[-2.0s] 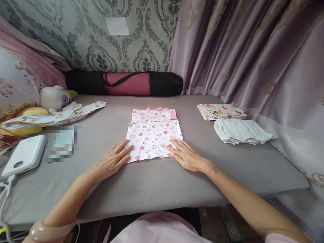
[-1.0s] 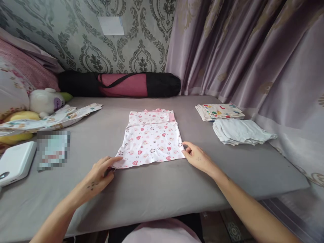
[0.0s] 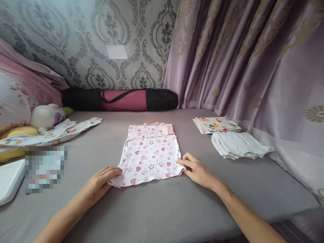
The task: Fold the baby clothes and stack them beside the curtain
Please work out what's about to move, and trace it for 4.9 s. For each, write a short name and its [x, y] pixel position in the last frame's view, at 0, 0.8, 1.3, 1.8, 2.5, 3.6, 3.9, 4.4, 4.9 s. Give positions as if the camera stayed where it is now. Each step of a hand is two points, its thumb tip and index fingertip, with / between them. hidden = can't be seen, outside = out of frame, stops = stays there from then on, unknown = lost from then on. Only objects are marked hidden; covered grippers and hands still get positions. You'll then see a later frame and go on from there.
white baby shirt with pink hearts: [150, 153] [148, 138] [150, 135] [151, 133] [151, 134] [151, 137] [153, 154] [155, 153] [152, 152]
left hand: [113, 179]/[121, 175] [118, 134]/[119, 138] [127, 123]/[128, 126] [127, 123]/[128, 130] [130, 143]/[126, 148] [129, 141]/[124, 140] [126, 164]/[120, 162] [145, 145]/[149, 144] [150, 147]/[148, 140]
right hand: [185, 169]/[176, 166] [178, 132]/[176, 136] [172, 122]/[172, 126] [175, 120]/[172, 128] [172, 138]/[175, 142] [175, 139]/[177, 137] [181, 156]/[183, 155] [176, 138]/[176, 139] [178, 137]/[179, 141]

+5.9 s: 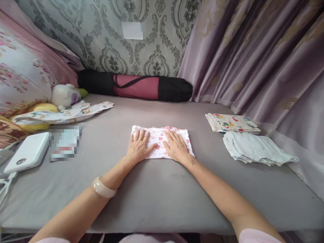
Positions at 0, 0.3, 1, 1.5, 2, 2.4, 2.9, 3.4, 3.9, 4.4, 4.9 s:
left hand: [156, 145]/[149, 133] [153, 145]/[144, 132] [140, 143]/[138, 133] [141, 147]/[140, 137] [141, 148]/[140, 137] [141, 148]/[141, 138] [132, 140]/[136, 137] [125, 138]/[131, 136] [127, 139]/[130, 134] [145, 133]/[146, 130] [146, 134]/[145, 132]
right hand: [165, 142]/[166, 132] [174, 139]/[175, 131] [183, 138]/[185, 130] [178, 141]/[180, 132] [167, 142]/[167, 133] [154, 139]/[155, 130] [145, 139]/[146, 130] [134, 139]/[136, 129] [136, 137]/[135, 130] [179, 132]/[177, 129] [180, 131]/[178, 130]

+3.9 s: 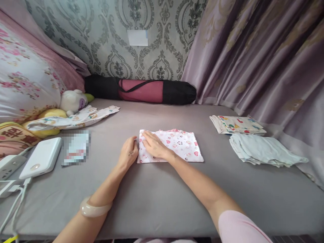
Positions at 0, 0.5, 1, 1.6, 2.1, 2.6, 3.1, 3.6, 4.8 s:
white baby shirt with pink hearts: [170, 146] [169, 147] [170, 147] [174, 136] [167, 151] [164, 149] [164, 149] [164, 150] [225, 138]
left hand: [135, 143]/[138, 138] [152, 136]/[153, 133] [154, 137]/[152, 135] [144, 136]/[150, 134] [153, 150]/[159, 146] [161, 147]/[160, 138] [152, 147]/[148, 137] [143, 144]/[138, 140] [196, 120]/[195, 117]
right hand: [145, 141]/[143, 134] [185, 135]/[183, 132] [187, 134]/[185, 133] [205, 142]/[192, 138] [184, 149]/[175, 145] [166, 147]/[165, 137] [178, 146]/[179, 137] [190, 144]/[189, 140] [242, 143]/[239, 134]

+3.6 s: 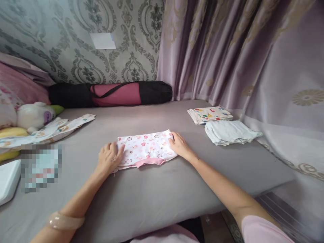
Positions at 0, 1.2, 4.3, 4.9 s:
white baby shirt with pink hearts: [145, 149] [189, 127] [214, 113] [214, 113]
white lion-print baby shirt: [48, 133] [48, 133] hidden [83, 113]
left hand: [124, 148]/[119, 145] [169, 115]/[169, 113] unknown
right hand: [170, 139]/[169, 135] [211, 129]/[208, 121] [168, 138]/[169, 139] [168, 136]/[168, 139]

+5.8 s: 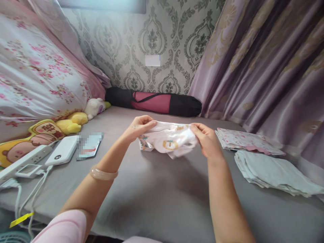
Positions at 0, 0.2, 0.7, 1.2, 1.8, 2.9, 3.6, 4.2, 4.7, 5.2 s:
white lion-print baby shirt: [168, 138] [174, 150] [169, 159] [172, 154] [175, 142] [178, 120] [179, 137] [165, 173] [165, 155] [164, 155]
left hand: [157, 123]/[154, 126] [162, 130]/[160, 133] [166, 133]/[164, 138] [153, 151]/[153, 146] [143, 118]/[142, 119] unknown
right hand: [189, 126]/[188, 127] [191, 134]/[192, 141] [172, 152]/[170, 146] [182, 143]/[182, 144] [197, 133]/[193, 128] [213, 106]/[210, 105] [248, 120]/[246, 111] [182, 141]/[181, 141] [181, 131]/[180, 131] [175, 129]/[174, 130]

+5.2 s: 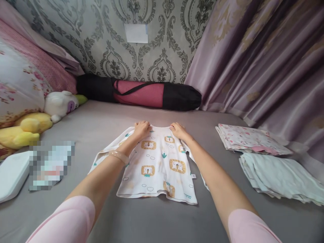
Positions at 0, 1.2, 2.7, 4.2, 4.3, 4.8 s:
left hand: [151, 127]/[150, 128] [174, 139]/[181, 137] [183, 144]/[184, 135] [122, 179]/[115, 176] [133, 177]/[128, 173] [197, 199]/[193, 197]
right hand: [171, 128]/[170, 128] [217, 163]/[221, 163] [213, 148]/[212, 142] [195, 187]/[202, 194] [195, 171]/[198, 176] [196, 150]/[189, 148]

